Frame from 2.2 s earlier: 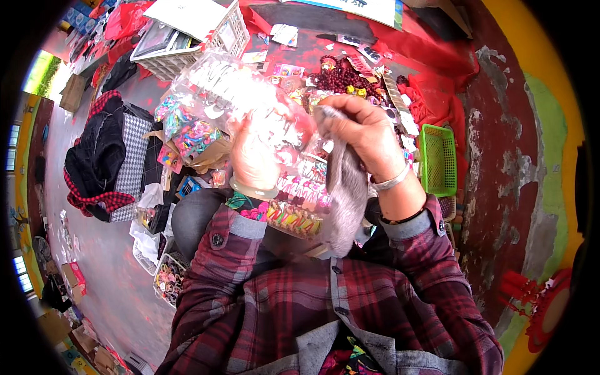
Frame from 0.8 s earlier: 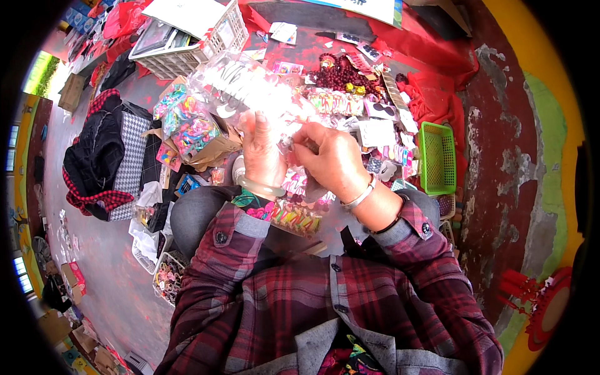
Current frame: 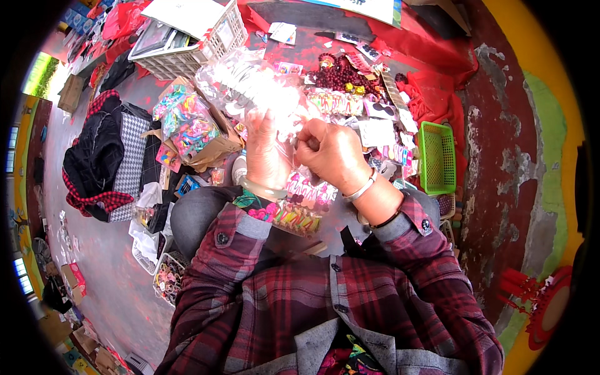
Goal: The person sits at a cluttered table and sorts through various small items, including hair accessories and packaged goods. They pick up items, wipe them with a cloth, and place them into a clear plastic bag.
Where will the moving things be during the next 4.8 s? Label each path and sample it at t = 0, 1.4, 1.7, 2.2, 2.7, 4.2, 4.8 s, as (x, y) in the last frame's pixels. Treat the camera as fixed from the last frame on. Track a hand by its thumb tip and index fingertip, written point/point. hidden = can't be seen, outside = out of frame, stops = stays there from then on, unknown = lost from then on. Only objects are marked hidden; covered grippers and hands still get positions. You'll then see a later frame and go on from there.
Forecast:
clear plastic pack of pink hair clips: (257, 92) (255, 93) (260, 99) (254, 97) (262, 99) (284, 114) (256, 95)
grey cloth: (302, 155) (281, 142) (288, 172) (279, 154) (297, 169) (321, 89) (283, 112)
left hand: (271, 112)/(275, 98) (232, 104)/(256, 92) (244, 107)/(272, 96) (239, 106)/(263, 92) (246, 108)/(271, 95) (243, 104)/(279, 93) (238, 106)/(278, 92)
right hand: (301, 144)/(306, 143) (298, 166)/(280, 144) (286, 162)/(274, 130) (283, 175)/(271, 138) (283, 169)/(273, 131) (379, 159)/(356, 118) (285, 167)/(269, 131)

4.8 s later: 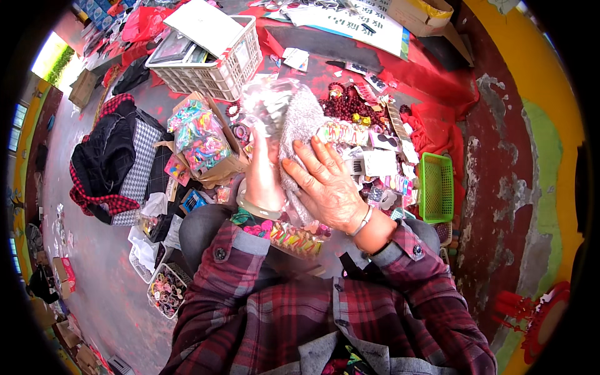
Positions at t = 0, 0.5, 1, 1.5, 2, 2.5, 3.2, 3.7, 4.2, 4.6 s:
clear plastic pack of pink hair clips: (277, 122) (333, 194) (331, 173) (317, 166) (312, 172) (312, 180) (325, 191) (324, 187) (314, 170) (309, 172)
grey cloth: (300, 141) (335, 153) (389, 120) (338, 134) (330, 147) (319, 144) (339, 164) (348, 163) (408, 126) (324, 144)
left hand: (259, 131)/(297, 121) (317, 169)/(335, 174) (302, 154)/(327, 150) (297, 145)/(308, 128) (292, 139)/(316, 134) (302, 146)/(315, 131) (321, 165)/(333, 154) (321, 161)/(336, 148) (286, 141)/(305, 128) (302, 149)/(316, 135)
right hand: (298, 191)/(288, 157) (331, 129)/(333, 116) (398, 107)/(387, 95) (351, 135)/(344, 119) (352, 136)/(338, 123) (321, 159)/(328, 117) (341, 154)/(345, 140) (355, 143)/(351, 143) (434, 118)/(420, 108) (323, 157)/(326, 123)

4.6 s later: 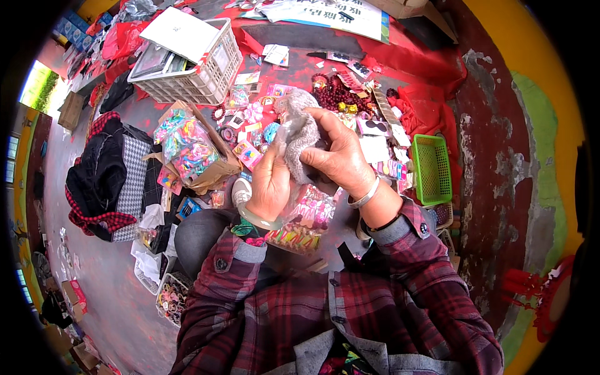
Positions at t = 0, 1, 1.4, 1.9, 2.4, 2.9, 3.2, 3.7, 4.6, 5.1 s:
clear plastic pack of pink hair clips: (291, 169) (300, 176) (292, 161) (288, 162) (294, 165) (285, 160) (275, 155) (320, 187) (302, 169) (260, 144)
grey cloth: (302, 139) (386, 105) (305, 143) (299, 141) (307, 154) (353, 115) (277, 148) (317, 116) (298, 121) (258, 163)
left hand: (280, 146)/(294, 130) (272, 147)/(286, 131) (271, 140)/(285, 121) (270, 148)/(288, 131) (278, 147)/(294, 131) (240, 133)/(272, 119) (240, 134)/(270, 122) (320, 182)/(327, 151) (273, 140)/(300, 135) (237, 136)/(263, 130)
right hand: (302, 152)/(302, 117) (413, 91)/(396, 76) (303, 149)/(303, 115) (295, 159)/(300, 135) (306, 151)/(303, 140) (373, 103)/(357, 90) (281, 192)/(266, 154) (321, 122)/(324, 101) (306, 140)/(297, 113) (283, 212)/(250, 182)

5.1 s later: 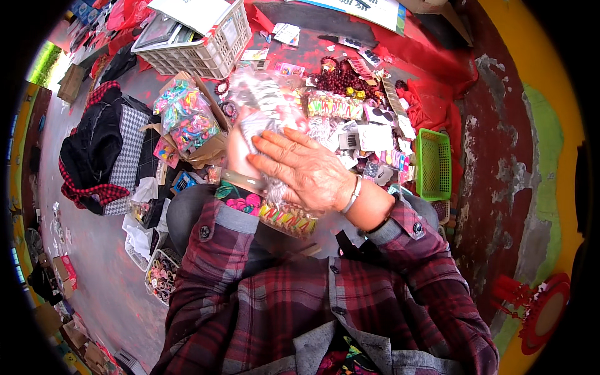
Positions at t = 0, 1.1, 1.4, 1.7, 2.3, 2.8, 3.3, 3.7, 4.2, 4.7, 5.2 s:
clear plastic pack of pink hair clips: (267, 117) (255, 109) (269, 114) (269, 118) (272, 119) (309, 77) (236, 101) (267, 129) (286, 116) (305, 162) (315, 166)
grey cloth: (264, 136) (273, 119) (270, 145) (281, 150) (268, 136) (356, 117) (317, 135) (373, 95) (285, 160) (311, 133) (345, 114)
left hand: (244, 107)/(272, 103) (233, 110)/(253, 104) (247, 114)/(261, 113) (248, 119)/(264, 116) (246, 117)/(265, 107) (240, 109)/(268, 107) (208, 93)/(227, 84) (243, 98)/(260, 99) (259, 102)/(281, 101) (293, 125)/(315, 110) (308, 141)/(321, 133)
right hand: (286, 191)/(254, 155) (301, 161)/(278, 130) (292, 175)/(280, 159) (290, 159)/(291, 147) (293, 162)/(272, 139) (381, 85)/(371, 76) (348, 105)/(333, 105) (408, 84)/(390, 75) (286, 186)/(268, 138) (320, 127)/(317, 80) (347, 113)/(341, 79)

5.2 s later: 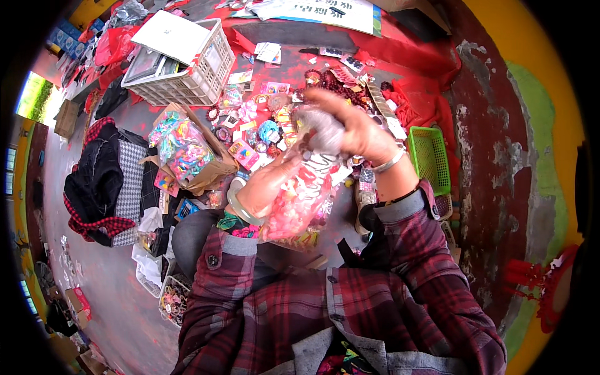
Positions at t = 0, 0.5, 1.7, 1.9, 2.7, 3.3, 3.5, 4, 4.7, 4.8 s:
clear plastic pack of pink hair clips: (302, 183) (303, 183) (305, 179) (304, 177) (303, 168) (292, 164) (294, 164) (289, 159) (267, 141) (291, 157)
grey cloth: (321, 129) (320, 124) (328, 117) (331, 114) (336, 115) (386, 80) (366, 88) (297, 140) (290, 148) (300, 139)
left hand: (291, 160)/(304, 149) (310, 186)/(317, 167) (301, 182)/(316, 170) (303, 183)/(316, 171) (288, 175)/(304, 162) (273, 149)/(294, 145) (265, 139)/(285, 135) (257, 132)/(283, 116) (230, 157)/(259, 134) (255, 153)/(277, 133)
right hand: (321, 129)/(312, 96) (319, 115)/(314, 114) (322, 115)/(316, 113) (331, 105)/(326, 104) (326, 111)/(322, 102) (415, 67)/(397, 63) (422, 65)/(397, 49) (298, 155)/(282, 119) (265, 212)/(241, 179) (270, 181)/(255, 143)

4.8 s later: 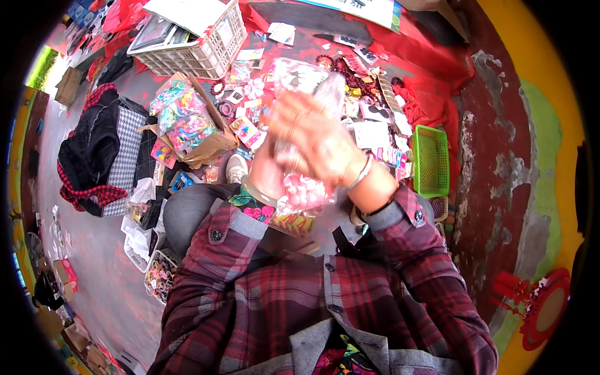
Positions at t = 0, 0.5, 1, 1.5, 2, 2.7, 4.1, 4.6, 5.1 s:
clear plastic pack of pink hair clips: (300, 136) (266, 118) (309, 153) (309, 158) (258, 117) (282, 127) (270, 126) (278, 123) (286, 148)
grey cloth: (314, 117) (292, 139) (308, 106) (300, 98) (270, 153) (332, 100) (281, 106) (276, 136) (300, 95)
left hand: (263, 126)/(288, 110) (239, 101)/(272, 95) (290, 124)/(317, 121) (285, 132)/(309, 128) (227, 104)/(258, 93) (255, 110)/(288, 102) (264, 141)/(269, 116) (243, 150)/(244, 130) (267, 123)/(292, 112)
right hand: (277, 157)/(266, 115) (263, 202)/(243, 163) (299, 111)/(302, 81) (289, 125)/(289, 91) (262, 197)/(243, 162) (352, 78)/(330, 80) (279, 155)/(262, 122) (269, 175)/(253, 144) (298, 117)/(302, 82)

